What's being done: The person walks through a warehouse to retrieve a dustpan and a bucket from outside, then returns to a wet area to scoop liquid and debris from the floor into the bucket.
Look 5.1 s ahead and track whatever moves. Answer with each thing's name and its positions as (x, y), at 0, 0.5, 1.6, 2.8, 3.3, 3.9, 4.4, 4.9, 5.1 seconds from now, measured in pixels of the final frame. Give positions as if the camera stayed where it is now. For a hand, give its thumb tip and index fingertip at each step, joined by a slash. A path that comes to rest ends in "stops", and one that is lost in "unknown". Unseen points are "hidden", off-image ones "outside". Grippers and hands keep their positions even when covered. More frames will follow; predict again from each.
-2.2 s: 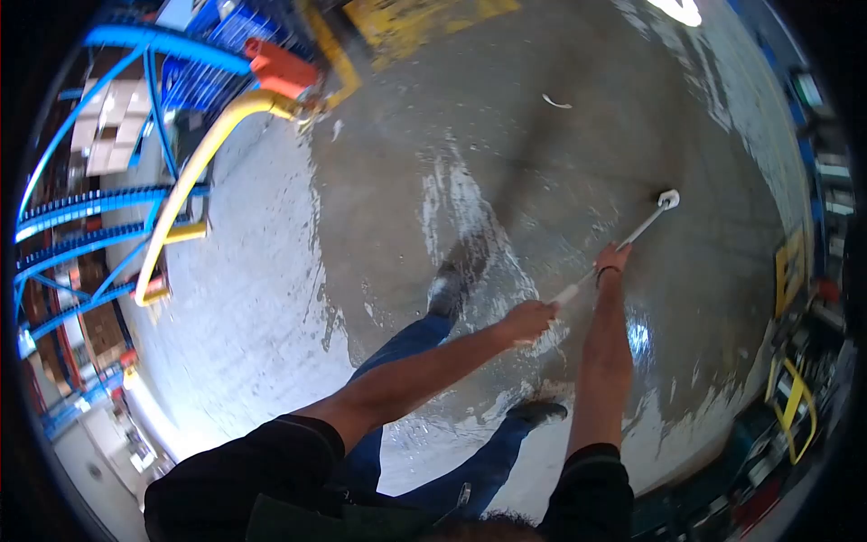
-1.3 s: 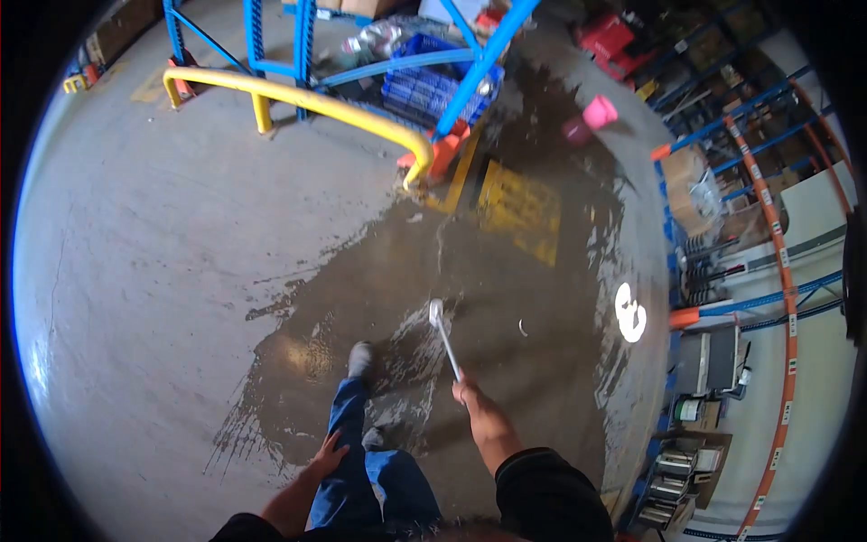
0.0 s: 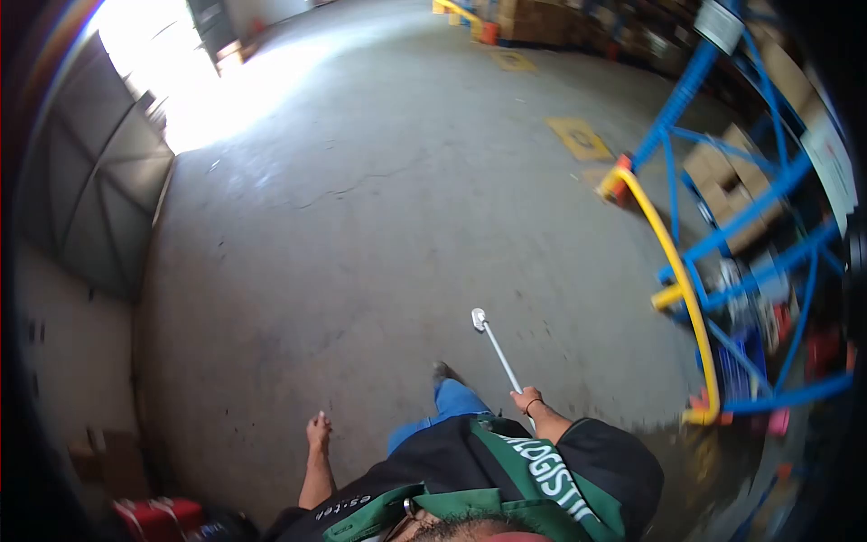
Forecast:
white long-handled floor brush: (505, 366) (386, 199) (393, 120) (288, 53) (257, 60) (211, 70) (181, 90) (153, 108) (148, 112)
left hand: (322, 412)/(322, 416) (300, 324)/(303, 340) (259, 137)/(259, 141) (216, 33)/(215, 32) (217, 65)/(217, 68) (194, 102)/(194, 104) (167, 106)/(167, 108) (164, 122)/(166, 123) (152, 124)/(154, 124)
right hand: (511, 392)/(520, 399) (395, 221)/(406, 229) (411, 133)/(421, 140) (292, 56)/(296, 58) (258, 60)/(262, 61) (216, 67)/(219, 67) (187, 85)/(190, 85) (155, 106)/(157, 106) (149, 110)/(152, 110)

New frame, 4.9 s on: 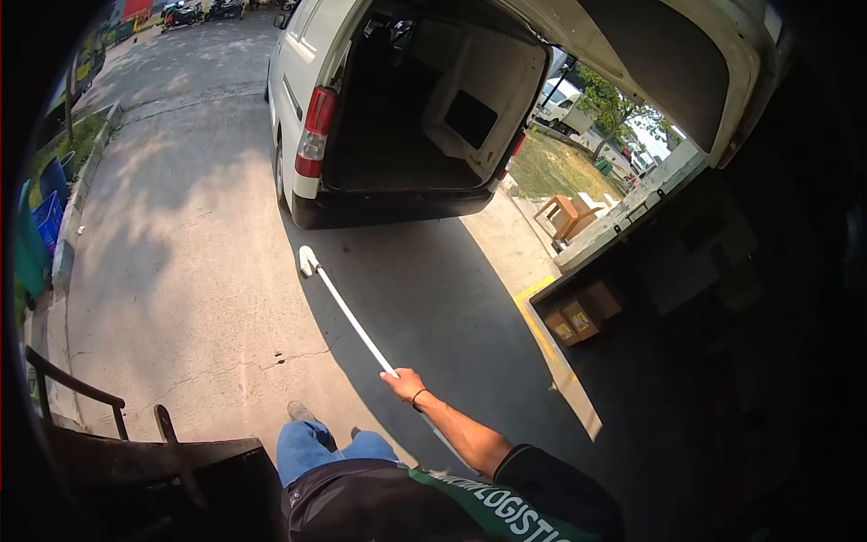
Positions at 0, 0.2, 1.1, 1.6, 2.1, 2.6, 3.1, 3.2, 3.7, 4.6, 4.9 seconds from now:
white long-handled floor brush: (368, 343) (343, 300) (159, 212) (38, 243) hidden hidden hidden hidden hidden (57, 146) (69, 127)
left hand: (273, 523)/(275, 528) (252, 428)/(256, 436) (203, 362)/(213, 378) (41, 262)/(35, 261) unknown
right hand: (373, 363)/(382, 370) (349, 318)/(358, 331) (175, 212)/(180, 215) (40, 240)/(42, 246) unknown

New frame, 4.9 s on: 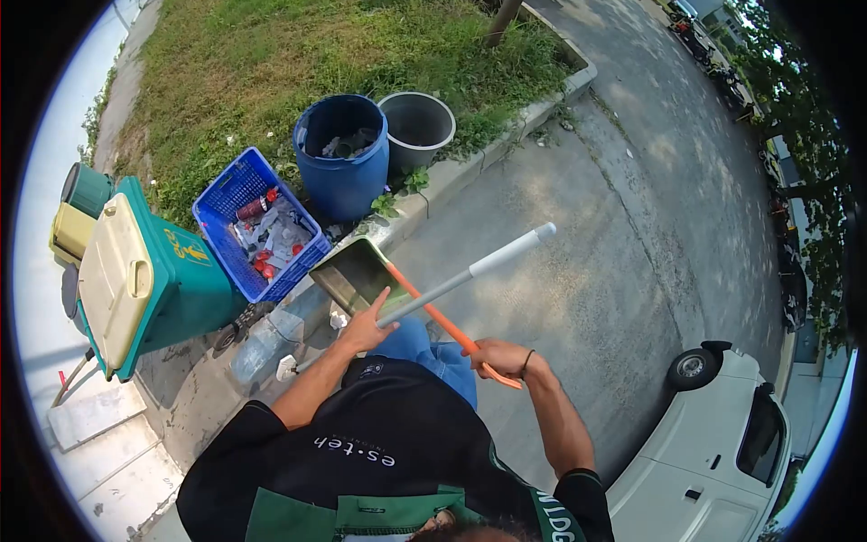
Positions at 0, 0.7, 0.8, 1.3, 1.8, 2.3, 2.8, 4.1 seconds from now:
white long-handled floor brush: (393, 317) (382, 233) (393, 248) (475, 396) (499, 483) outside outside outside
green dustpan with orange handle: (363, 278) (389, 232) (404, 246) (492, 351) (513, 418) (448, 497) outside outside
gray plastic bucket: (415, 130) (415, 130) (415, 130) (435, 110) (411, 156) (250, 222) (247, 231) hidden
left hand: (393, 325)/(384, 289) (403, 237)/(398, 240) (417, 251)/(412, 254) (492, 373)/(488, 374) (511, 451)/(507, 451) (464, 534)/(462, 533) outside outside
right hand: (474, 366)/(465, 359) (447, 129)/(446, 140) (440, 129)/(440, 138) (465, 128)/(464, 131) (479, 175)/(482, 171) (295, 240)/(302, 240) (260, 260)/(259, 261) outside

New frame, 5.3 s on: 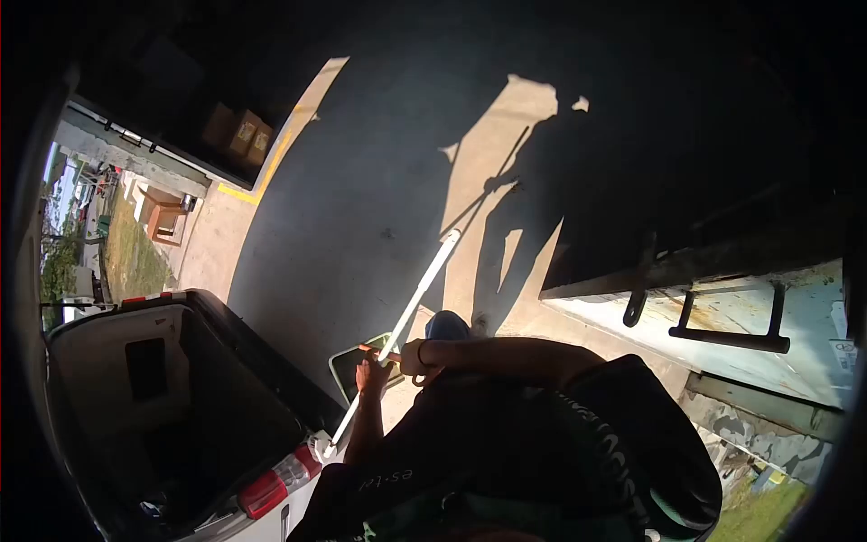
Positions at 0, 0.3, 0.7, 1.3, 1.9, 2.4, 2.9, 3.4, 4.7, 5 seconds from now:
white long-handled floor brush: (393, 341) (364, 200) (488, 45) outside (692, 16) (749, 50) (791, 83) (803, 93) hidden hidden
green dustpan with orange handle: (366, 369) (409, 170) (588, 76) (680, 107) (735, 115) (786, 138) (811, 152) (824, 156) (834, 164) (832, 173)
left hand: (388, 364)/(375, 358) (363, 215)/(360, 218) (470, 51)/(463, 53) (566, 5)/(565, 6) (699, 21)/(697, 23) (753, 56)/(751, 56) (790, 77)/(788, 80) (803, 91)/(801, 91) unknown
right hand: (414, 371)/(405, 373) (464, 201)/(468, 210) (567, 131)/(568, 144) (677, 116)/(676, 114) (729, 110)/(730, 108) (781, 132)/(781, 132) (806, 147)/(806, 146) (824, 158)/(824, 157) (835, 165)/(835, 165) (833, 173)/(834, 173)

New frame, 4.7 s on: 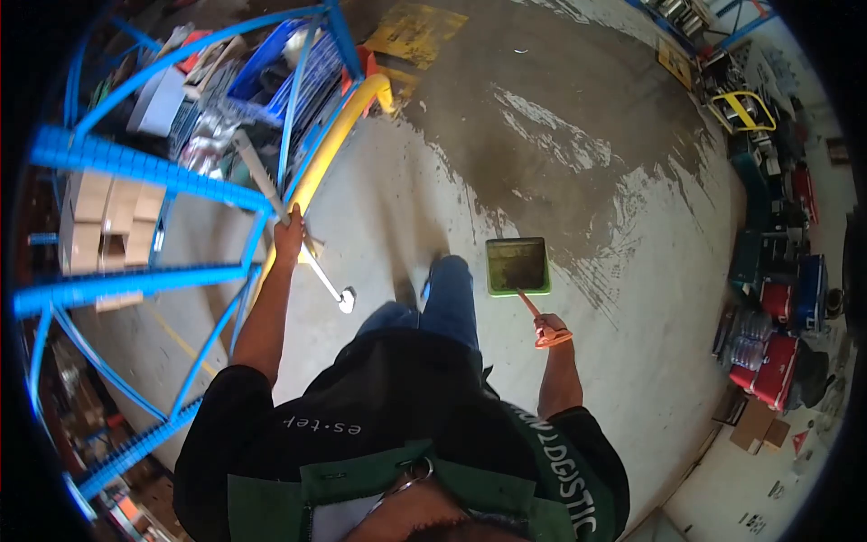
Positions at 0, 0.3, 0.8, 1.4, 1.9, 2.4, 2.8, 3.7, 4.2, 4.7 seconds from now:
white long-handled floor brush: (293, 232) (311, 122) (337, 71) (333, 67) (336, 75) (337, 42) (346, 38) (394, 45) hidden hidden
green dustpan with orange handle: (518, 267) (501, 181) (467, 79) (419, 24) outside outside outside (596, 35) (619, 122) (613, 386)
left hand: (296, 204)/(300, 221) (308, 102)/(311, 117) (322, 63)/(325, 69) (337, 63)/(332, 67) (341, 70)/(331, 75) (338, 33)/(326, 49) (330, 29)/(307, 49) (407, 27)/(399, 35) (446, 57)/(436, 61) (488, 194)/(486, 190)
right hand: (536, 313)/(538, 315) (523, 220)/(525, 222) (502, 96)/(504, 94) (451, 20)/(448, 24) outside outside (521, 0)/(523, 2) (570, 67)/(568, 68) (571, 151)/(567, 152) (552, 383)/(549, 381)

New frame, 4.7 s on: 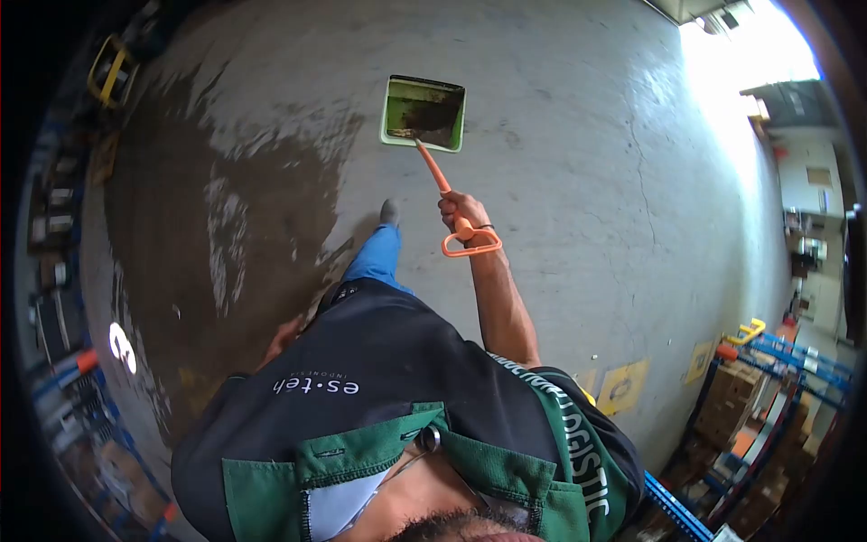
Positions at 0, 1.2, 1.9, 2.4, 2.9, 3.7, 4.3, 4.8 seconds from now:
green dustpan with orange handle: (423, 114) (704, 105) (731, 89) (741, 71) (747, 63) (761, 74) (773, 97) (784, 120)
left hand: (300, 329)/(299, 326) (610, 43)/(600, 43) (697, 22)/(694, 21) (695, 32)/(692, 30) (723, 23)/(721, 23) (743, 48)/(740, 46) (749, 66)/(746, 64) (778, 97)/(776, 96)
right hand: (446, 191)/(446, 194) (698, 121)/(695, 120) (727, 94)/(727, 93) (739, 77)/(739, 76) (746, 68)/(746, 67) (761, 78)/(760, 78) (772, 98)/(772, 98) (782, 119)/(782, 119)

